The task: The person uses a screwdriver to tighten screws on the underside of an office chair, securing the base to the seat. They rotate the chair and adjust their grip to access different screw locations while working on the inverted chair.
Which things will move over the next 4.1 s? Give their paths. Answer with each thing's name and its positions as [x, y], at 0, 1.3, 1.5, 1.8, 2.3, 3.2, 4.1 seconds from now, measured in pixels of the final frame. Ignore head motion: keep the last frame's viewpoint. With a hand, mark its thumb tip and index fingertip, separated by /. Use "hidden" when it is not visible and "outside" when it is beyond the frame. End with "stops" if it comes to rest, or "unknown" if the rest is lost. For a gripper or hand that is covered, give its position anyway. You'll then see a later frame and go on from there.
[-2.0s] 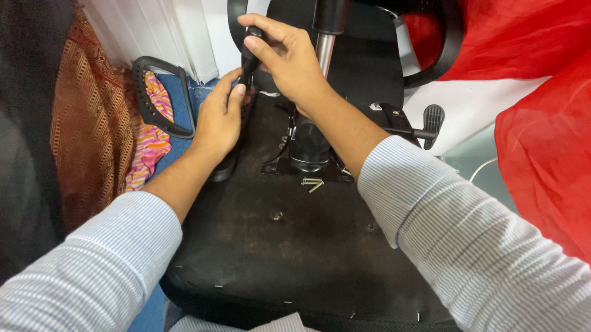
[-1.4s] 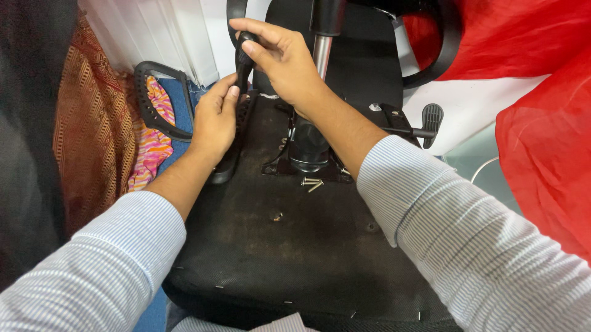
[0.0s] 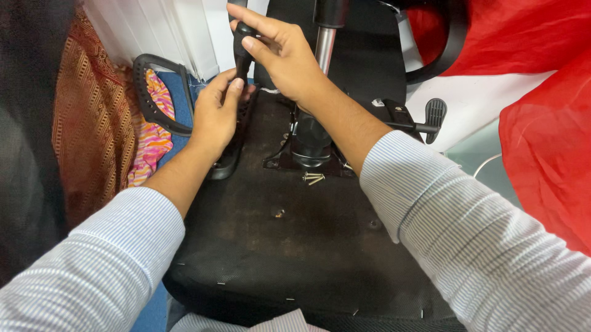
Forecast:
left hand: [241, 81]/[246, 72] [248, 89]/[240, 79] [240, 79]/[248, 73] [251, 88]/[240, 77] [254, 89]/[242, 77] [249, 86]/[244, 77] [243, 81]/[245, 74]
right hand: [243, 43]/[231, 8] [241, 40]/[231, 8] [247, 40]/[234, 10] [243, 44]/[235, 14] [245, 48]/[238, 18] [242, 36]/[231, 11] [247, 33]/[238, 5]

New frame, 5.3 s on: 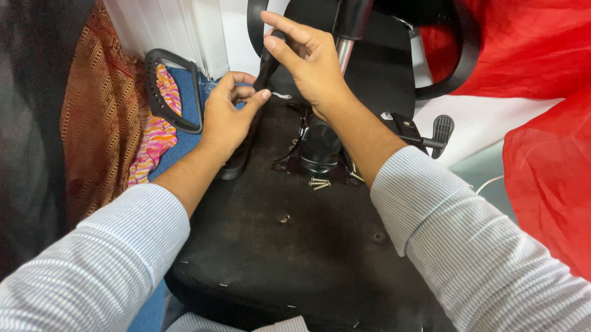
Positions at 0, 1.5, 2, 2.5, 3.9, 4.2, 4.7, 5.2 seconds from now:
left hand: [266, 93]/[253, 78] [256, 83]/[259, 73] [264, 90]/[264, 74] [260, 86]/[262, 78] [259, 86]/[260, 75] [263, 89]/[259, 78] [267, 90]/[256, 80] [267, 90]/[252, 79]

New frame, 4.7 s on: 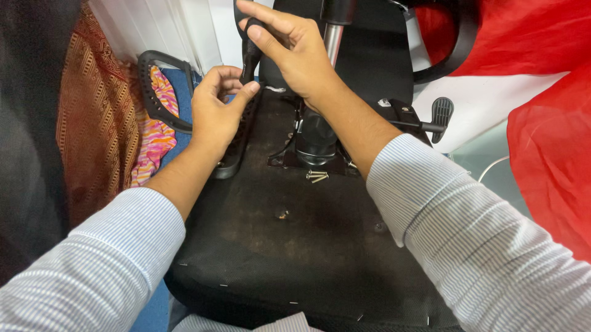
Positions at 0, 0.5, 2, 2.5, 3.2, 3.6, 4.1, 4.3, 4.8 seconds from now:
left hand: [255, 84]/[243, 74] [255, 84]/[239, 73] [257, 87]/[245, 70] [253, 84]/[243, 74] [255, 83]/[251, 79] [239, 73]/[246, 66] [250, 84]/[237, 68] [245, 79]/[250, 67] [242, 76]/[248, 64]

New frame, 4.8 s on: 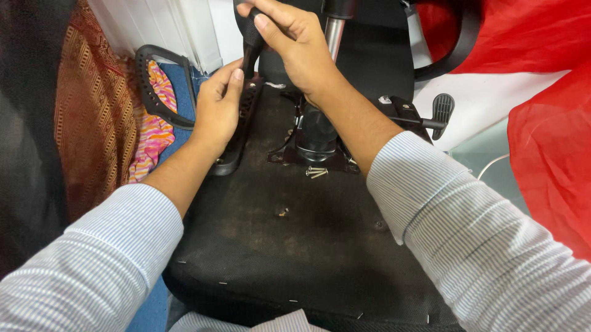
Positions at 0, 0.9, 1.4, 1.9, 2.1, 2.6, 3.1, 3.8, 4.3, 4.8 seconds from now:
left hand: [242, 70]/[249, 58] [253, 80]/[240, 67] [253, 76]/[239, 66] [250, 73]/[239, 68] [241, 67]/[247, 59] [253, 78]/[244, 67] [253, 81]/[242, 68] [250, 78]/[241, 63] [244, 71]/[242, 62] [244, 72]/[243, 53]
right hand: [255, 20]/[242, 2] [251, 24]/[240, 2] [250, 27]/outside [241, 33]/outside [245, 42]/[235, 2] [244, 32]/outside [246, 33]/outside [259, 24]/outside [256, 28]/outside [255, 27]/outside

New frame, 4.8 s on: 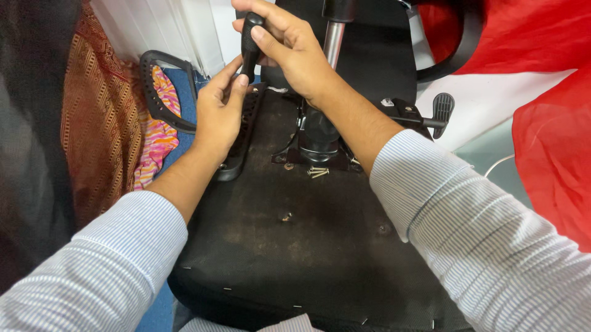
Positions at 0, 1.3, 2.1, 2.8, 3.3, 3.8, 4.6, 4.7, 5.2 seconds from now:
black-handled screwdriver: [250, 50] [251, 55] [250, 52] [252, 56] [248, 53] [257, 58] [246, 52] [245, 52] [239, 52]
left hand: [245, 79]/[244, 60] [253, 85]/[244, 72] [248, 79]/[243, 60] [254, 84]/[244, 74] [250, 81]/[243, 69] [260, 87]/[246, 73] [245, 81]/[246, 70] [249, 75]/[247, 64] [250, 79]/[244, 65]
right hand: [255, 35]/[242, 8] [249, 41]/[239, 10] [254, 34]/[240, 9] [249, 39]/[241, 6] [247, 46]/[241, 5] [246, 48]/[246, 2] [247, 41]/outside [245, 46]/[238, 5] [244, 47]/[234, 9]

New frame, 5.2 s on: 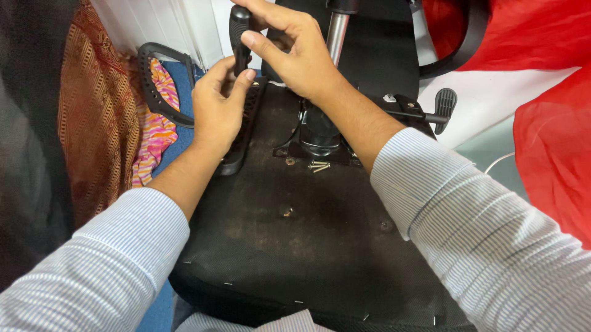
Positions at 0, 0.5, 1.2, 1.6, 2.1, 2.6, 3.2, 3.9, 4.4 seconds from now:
black-handled screwdriver: [241, 45] [252, 45] stops
right hand: [246, 40]/[237, 0] [249, 34]/[242, 10] [252, 35]/[250, 1] [251, 36]/outside [252, 32]/[246, 2] [255, 24]/[246, 5] [256, 22]/[244, 4] [253, 31]/[245, 17] [253, 29]/[246, 9]

